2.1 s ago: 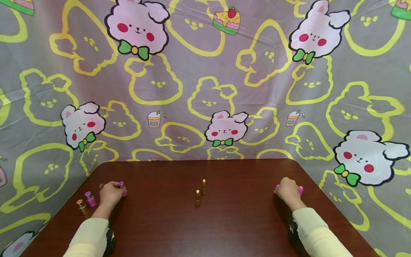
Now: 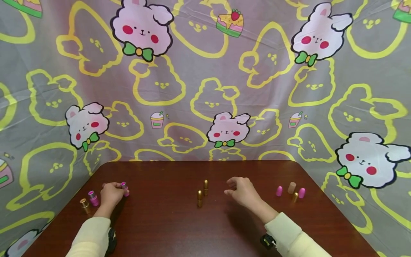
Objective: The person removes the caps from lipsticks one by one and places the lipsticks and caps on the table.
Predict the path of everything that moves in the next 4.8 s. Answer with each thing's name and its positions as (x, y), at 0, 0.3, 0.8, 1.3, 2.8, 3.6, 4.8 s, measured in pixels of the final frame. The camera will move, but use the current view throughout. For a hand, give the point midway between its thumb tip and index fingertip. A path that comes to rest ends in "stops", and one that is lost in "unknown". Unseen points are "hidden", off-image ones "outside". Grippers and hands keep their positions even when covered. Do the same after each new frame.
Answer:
gold lipstick tube: (200, 202) (200, 202) (200, 202) (200, 202) (209, 195) (214, 179) (214, 160)
gold lipstick cap: (200, 194) (200, 194) (200, 194) (200, 194) (211, 187) (220, 173) (225, 157)
left hand: (125, 191) (125, 191) (125, 192) (125, 192) (124, 187) (142, 167) (183, 158)
right hand: (225, 189) (212, 193) (201, 195) (198, 196) (209, 190) (218, 176) (224, 160)

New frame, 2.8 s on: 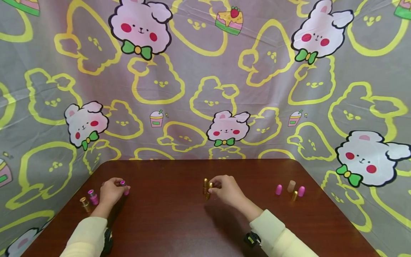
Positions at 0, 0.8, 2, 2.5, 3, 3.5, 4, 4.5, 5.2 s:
gold lipstick tube: (209, 193) (213, 178) (214, 158) (215, 155) (213, 154) (212, 154) (210, 155) stops
gold lipstick cap: (211, 186) (219, 172) (225, 156) (227, 154) (225, 154) (224, 154) (222, 155) stops
left hand: (124, 185) (141, 166) (182, 157) (190, 154) (200, 154) (207, 156) stops
right hand: (209, 189) (218, 175) (224, 159) (225, 155) (223, 154) (222, 154) (220, 155) (220, 155) (219, 158)

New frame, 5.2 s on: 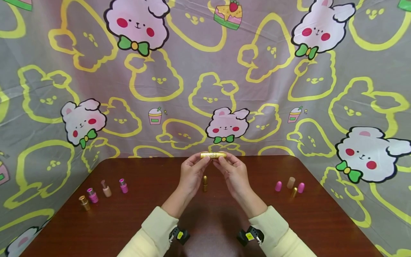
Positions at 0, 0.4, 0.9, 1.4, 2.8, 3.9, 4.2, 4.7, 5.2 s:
gold lipstick tube: (209, 155) (201, 152) (198, 153) (192, 153) (166, 159) (140, 164) (136, 167) (130, 171) (121, 176)
gold lipstick cap: (220, 155) (226, 153) (230, 152) (237, 151) (253, 153) (278, 157) (281, 159) (284, 164) (287, 169)
left hand: (207, 156) (198, 154) (193, 154) (188, 155) (164, 158) (139, 163) (136, 165) (129, 169) (121, 174)
right hand: (219, 155) (225, 154) (230, 152) (235, 151) (253, 154) (277, 157) (281, 160) (285, 164) (288, 172)

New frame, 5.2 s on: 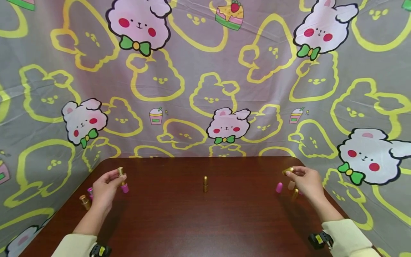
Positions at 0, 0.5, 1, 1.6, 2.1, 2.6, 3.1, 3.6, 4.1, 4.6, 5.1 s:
gold lipstick tube: (121, 176) (116, 181) (115, 184) (117, 187) (116, 190) stops
gold lipstick cap: (288, 171) (290, 177) (290, 182) (287, 190) (285, 194) stops
left hand: (122, 174) (116, 180) (113, 184) (115, 188) (114, 190) (115, 190) (115, 190) (114, 192) stops
right hand: (289, 173) (290, 179) (290, 185) (289, 194) (287, 195) (287, 196) (288, 195) (288, 195) (288, 195) (288, 195) (279, 186)

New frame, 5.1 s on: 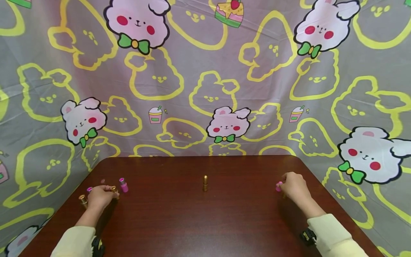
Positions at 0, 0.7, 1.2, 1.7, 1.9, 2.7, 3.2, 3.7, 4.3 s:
gold lipstick tube: (205, 186) (205, 186) (205, 186) (205, 186) (205, 186) (206, 186) (209, 184) (211, 179) (215, 168)
gold lipstick cap: (205, 179) (205, 179) (205, 179) (206, 178) (206, 178) (207, 178) (210, 176) (213, 171) (221, 161)
left hand: (113, 194) (113, 194) (113, 195) (113, 194) (113, 194) (113, 194) (113, 193) (113, 191) (115, 178)
right hand: (280, 185) (231, 177) (212, 179) (205, 181) (204, 181) (206, 182) (208, 180) (211, 176) (220, 165)

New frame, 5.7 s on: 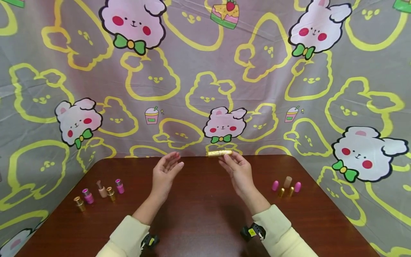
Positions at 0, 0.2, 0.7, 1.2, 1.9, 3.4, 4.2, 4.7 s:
gold lipstick tube: (215, 153) (215, 153) (211, 155) (209, 156) (207, 158) (179, 156) (162, 159) (147, 162)
gold lipstick cap: (227, 152) (227, 152) (222, 154) (221, 156) (219, 157) (238, 153) (258, 154) (273, 158)
left hand: (179, 159) (188, 159) (200, 159) (207, 159) (206, 160) (176, 158) (159, 159) (145, 161)
right hand: (224, 154) (225, 154) (221, 156) (218, 157) (215, 158) (237, 154) (257, 156) (272, 159)

